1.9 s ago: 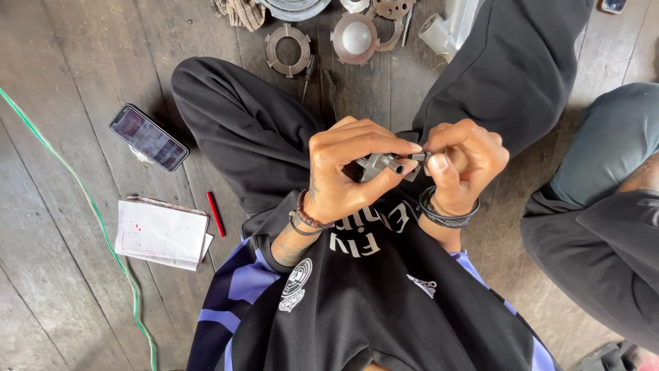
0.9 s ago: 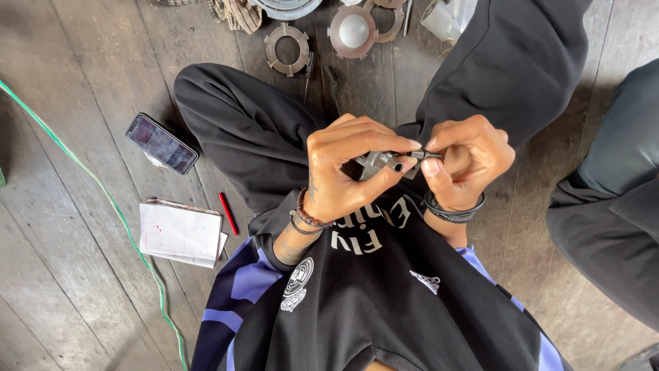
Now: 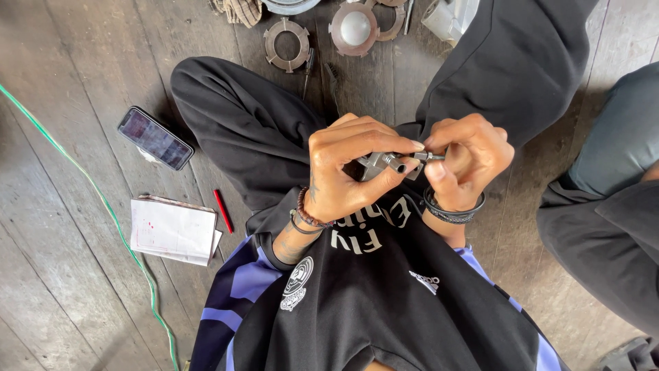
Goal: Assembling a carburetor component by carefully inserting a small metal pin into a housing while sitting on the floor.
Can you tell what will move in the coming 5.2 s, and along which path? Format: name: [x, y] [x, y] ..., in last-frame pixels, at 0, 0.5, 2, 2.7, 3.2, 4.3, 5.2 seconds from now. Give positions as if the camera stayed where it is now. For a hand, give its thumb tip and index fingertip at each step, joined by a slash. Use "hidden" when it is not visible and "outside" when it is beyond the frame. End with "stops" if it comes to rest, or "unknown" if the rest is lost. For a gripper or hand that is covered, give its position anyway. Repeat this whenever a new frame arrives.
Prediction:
gray metal carburetor housing: [380, 166] [372, 164] [375, 157] [438, 107] [395, 194] stops
small hollow metal pin: [427, 157] [424, 154] [451, 148] [540, 119] [517, 171] [482, 156] [479, 164]
left hand: [412, 160]/[414, 150] [406, 157]/[409, 147] [409, 150]/[402, 148] [406, 138]/[416, 25] [423, 236]/[425, 141] [419, 232]/[415, 135] [418, 238]/[421, 139]
right hand: [429, 154]/[424, 141] [424, 151]/[421, 143] [449, 148]/[467, 142] [532, 140]/[582, 86] [523, 170]/[551, 151] [459, 177]/[503, 132] [488, 177]/[505, 153]

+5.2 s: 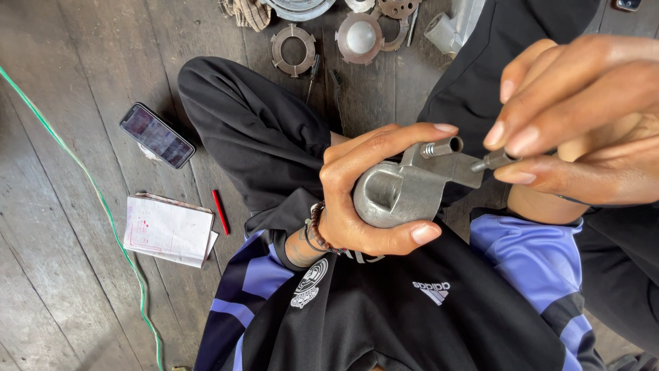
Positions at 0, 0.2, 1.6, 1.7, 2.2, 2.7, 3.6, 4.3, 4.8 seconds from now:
gray metal carburetor housing: [410, 187] [411, 189] [410, 181] [409, 180] [390, 171] [375, 168] [384, 176] [391, 175] [392, 175]
small hollow metal pin: [492, 161] [486, 166] [491, 151] [488, 150] [469, 145] [445, 154] [463, 155] [465, 158] [460, 160]
left hand: [437, 226]/[440, 132] [439, 226]/[443, 133] [432, 219]/[436, 128] [430, 217]/[435, 126] [410, 205]/[410, 119] [395, 212]/[412, 129] [406, 218]/[424, 132] [410, 212]/[418, 126] [414, 208]/[423, 126]
right hand: [500, 174]/[518, 149] [494, 180]/[508, 153] [513, 167]/[507, 108] [521, 139]/[506, 93] [488, 135]/[462, 109] [432, 176]/[415, 139] [459, 179]/[454, 141] [483, 153]/[469, 143] [460, 172]/[464, 146]

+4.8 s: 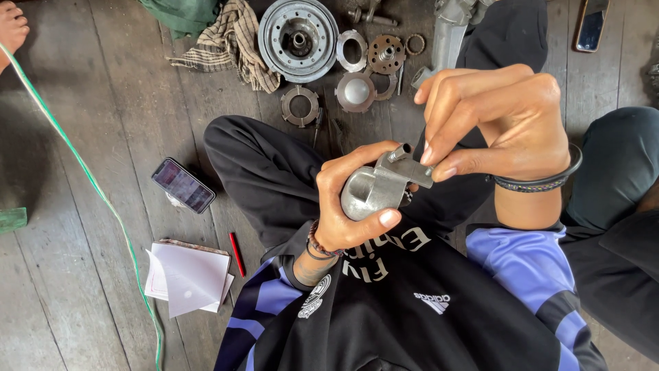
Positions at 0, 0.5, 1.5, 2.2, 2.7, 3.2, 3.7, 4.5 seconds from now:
right hand: [432, 179]/[432, 159] [443, 171]/[439, 151] [429, 200]/[429, 172] [422, 196]/[431, 159] [424, 186]/[427, 170] [433, 177]/[417, 167] [432, 204]/[424, 162] [408, 197]/[427, 168]

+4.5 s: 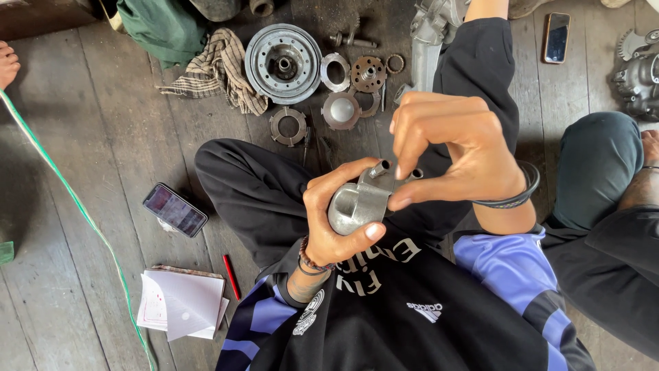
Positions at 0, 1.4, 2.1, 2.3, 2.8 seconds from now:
gray metal carburetor housing: [362, 201] [366, 205] [352, 197] stops
small hollow metal pin: [415, 175] [412, 189] [397, 180] [391, 174] [392, 180]
left hand: [382, 224]/[377, 166] [385, 228]/[385, 168] [371, 218]/[373, 160] [360, 217]/[362, 159] [360, 218]/[362, 158]
right hand: [388, 208]/[404, 179] [422, 195]/[420, 180] [396, 190]/[396, 171] [396, 182]/[377, 162] [402, 170]/[382, 160]

